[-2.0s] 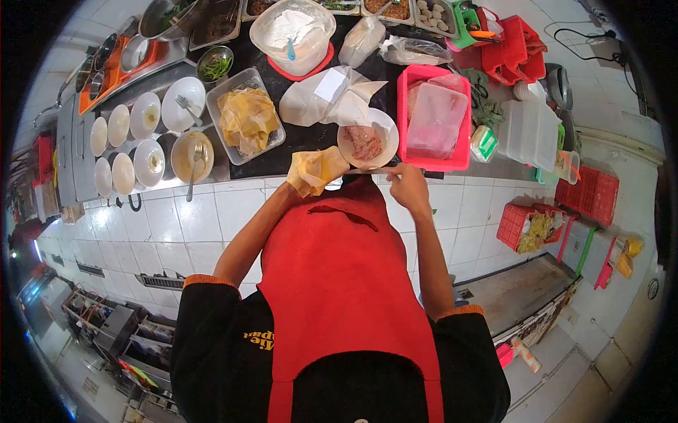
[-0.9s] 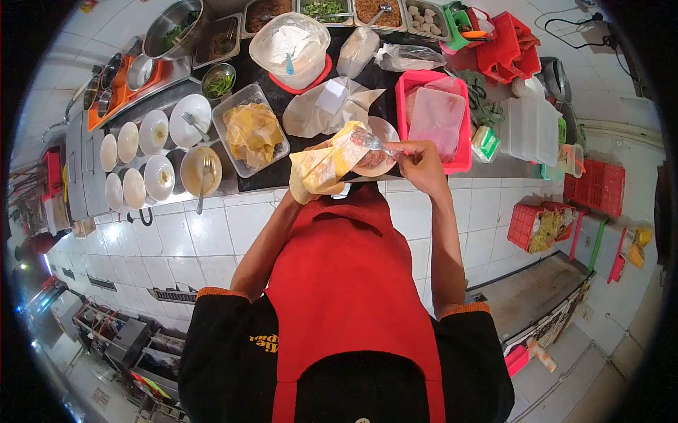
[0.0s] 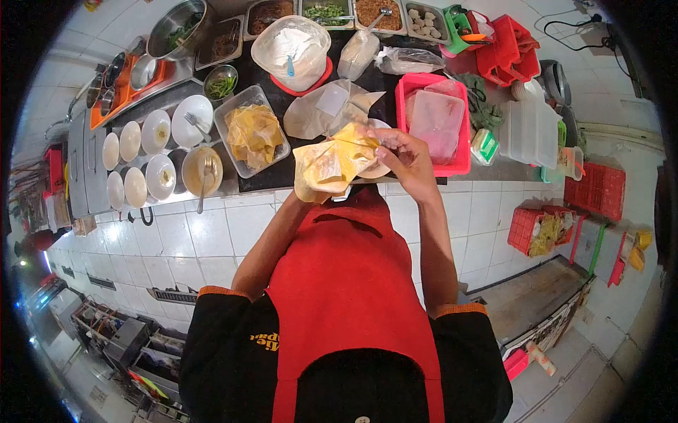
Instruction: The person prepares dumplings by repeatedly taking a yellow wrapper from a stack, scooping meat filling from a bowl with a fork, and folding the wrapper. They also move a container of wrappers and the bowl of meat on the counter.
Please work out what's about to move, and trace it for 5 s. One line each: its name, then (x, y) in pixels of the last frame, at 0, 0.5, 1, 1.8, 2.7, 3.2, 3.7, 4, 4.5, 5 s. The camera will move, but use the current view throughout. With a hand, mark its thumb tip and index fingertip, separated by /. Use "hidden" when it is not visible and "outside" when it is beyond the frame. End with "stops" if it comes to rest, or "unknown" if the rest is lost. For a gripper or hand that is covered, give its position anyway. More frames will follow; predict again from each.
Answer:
metal fork: (386, 146) (364, 150) (358, 147) (387, 171) (370, 159) (375, 150) (378, 152) (392, 147) (318, 196) (372, 181)
stack of yellow wrappers: (351, 150) (341, 153) (330, 145) (334, 175) (336, 155) (336, 148) (336, 132) (348, 133) (341, 135) (336, 178)
bunch of folded yellow dumplings: (321, 169) (321, 169) (316, 164) (314, 180) (310, 174) (308, 173) (311, 164) (319, 169) (314, 161) (313, 188)
left hand: (308, 149)/(336, 141) (317, 146)/(341, 141) (339, 160)/(332, 142) (338, 186)/(344, 172) (341, 173)/(351, 152) (328, 168)/(326, 151) (329, 163)/(321, 136) (339, 176)/(332, 142) (312, 142)/(327, 130) (331, 185)/(333, 173)
right hand: (377, 149)/(371, 138) (357, 164)/(366, 151) (352, 156)/(355, 148) (395, 179)/(394, 174) (376, 165)/(369, 154) (386, 154)/(374, 145) (391, 162)/(376, 147) (397, 155)/(393, 145) (339, 197)/(328, 183) (393, 183)/(388, 179)

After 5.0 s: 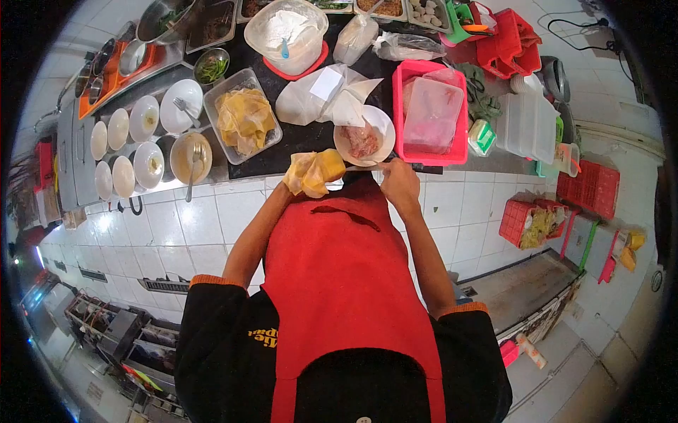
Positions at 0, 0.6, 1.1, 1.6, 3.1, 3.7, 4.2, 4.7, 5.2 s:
metal fork: (367, 168) (371, 163) (366, 146) (377, 136) (296, 135) hidden hidden hidden hidden
stack of yellow wrappers: (329, 165) (332, 163) (332, 137) (334, 131) (270, 150) (222, 157) (217, 137) (204, 150) (157, 185)
bunch of folded yellow dumplings: (305, 174) (309, 172) (306, 159) (302, 161) (255, 166) (231, 162) (235, 148) (240, 166) (244, 121)
left hand: (323, 172)/(326, 160) (317, 160)/(324, 156) (331, 161)/(329, 139) (308, 133)/(320, 131) (257, 151)/(259, 138) (195, 154)/(206, 141) (197, 154)/(207, 137) (194, 155)/(198, 142) (149, 188)/(148, 175)
right hand: (388, 171)/(384, 167) (377, 167)/(377, 164) (374, 153)/(366, 143) (399, 144)/(382, 131) (289, 142)/(298, 137) (226, 172)/(224, 143) (229, 162)/(227, 146) (244, 167)/(228, 156) (260, 112)/(260, 91)

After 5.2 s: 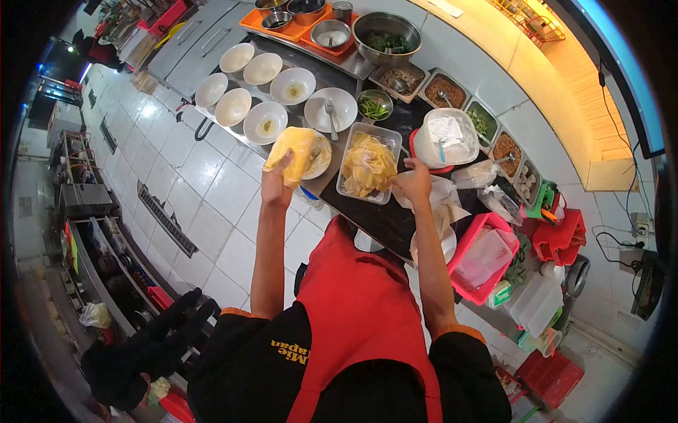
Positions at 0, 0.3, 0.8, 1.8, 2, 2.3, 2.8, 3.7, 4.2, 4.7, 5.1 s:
metal fork: hidden (390, 173) (391, 185) (413, 188) (417, 192) (448, 220) (439, 266) (439, 276) (439, 272) (432, 271) (457, 275)
stack of yellow wrappers: (291, 154) (345, 173) (356, 179) (381, 192) (385, 196) (375, 191) (386, 231) (402, 260) (407, 258) (404, 256) (429, 257)
left hand: (286, 151)/(288, 139) (347, 172)/(345, 154) (355, 177)/(356, 164) (361, 170)/(382, 168) (370, 175)/(381, 171) (344, 166)/(379, 166) (391, 219)/(392, 219) (409, 251)/(409, 254) (413, 251)/(415, 253) (411, 247)/(412, 252) (433, 248)/(436, 249)
right hand: (392, 176)/(403, 162) (374, 180)/(379, 165) (387, 187)/(392, 186) (401, 187)/(399, 186) (405, 188)/(404, 188) (442, 215)/(440, 212) (441, 280)/(441, 269) (443, 286)/(439, 275) (441, 283)/(440, 277) (438, 284)/(436, 278) (457, 284)/(456, 273)

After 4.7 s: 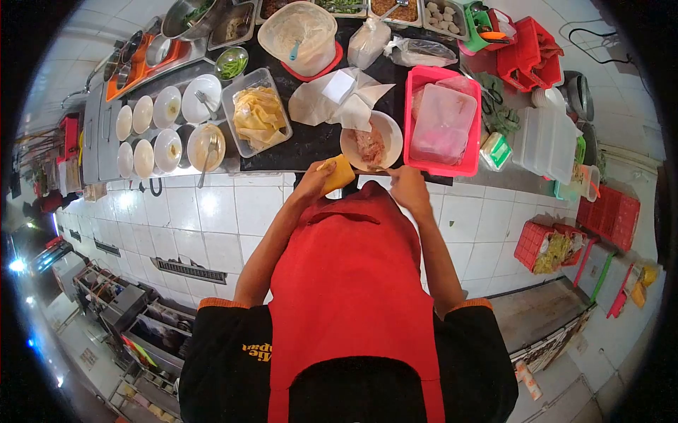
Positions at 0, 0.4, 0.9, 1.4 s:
metal fork: (381, 169) (398, 161) (411, 158) (408, 149)
stack of yellow wrappers: (336, 173) (350, 160) (360, 151) (354, 137)
left hand: (333, 161)/(344, 164) (342, 149)/(357, 147) (352, 133)/(368, 134) (333, 116)/(358, 115)
right hand: (396, 179)/(391, 174) (405, 171)/(394, 159) (426, 166)/(413, 153) (421, 158)/(414, 146)

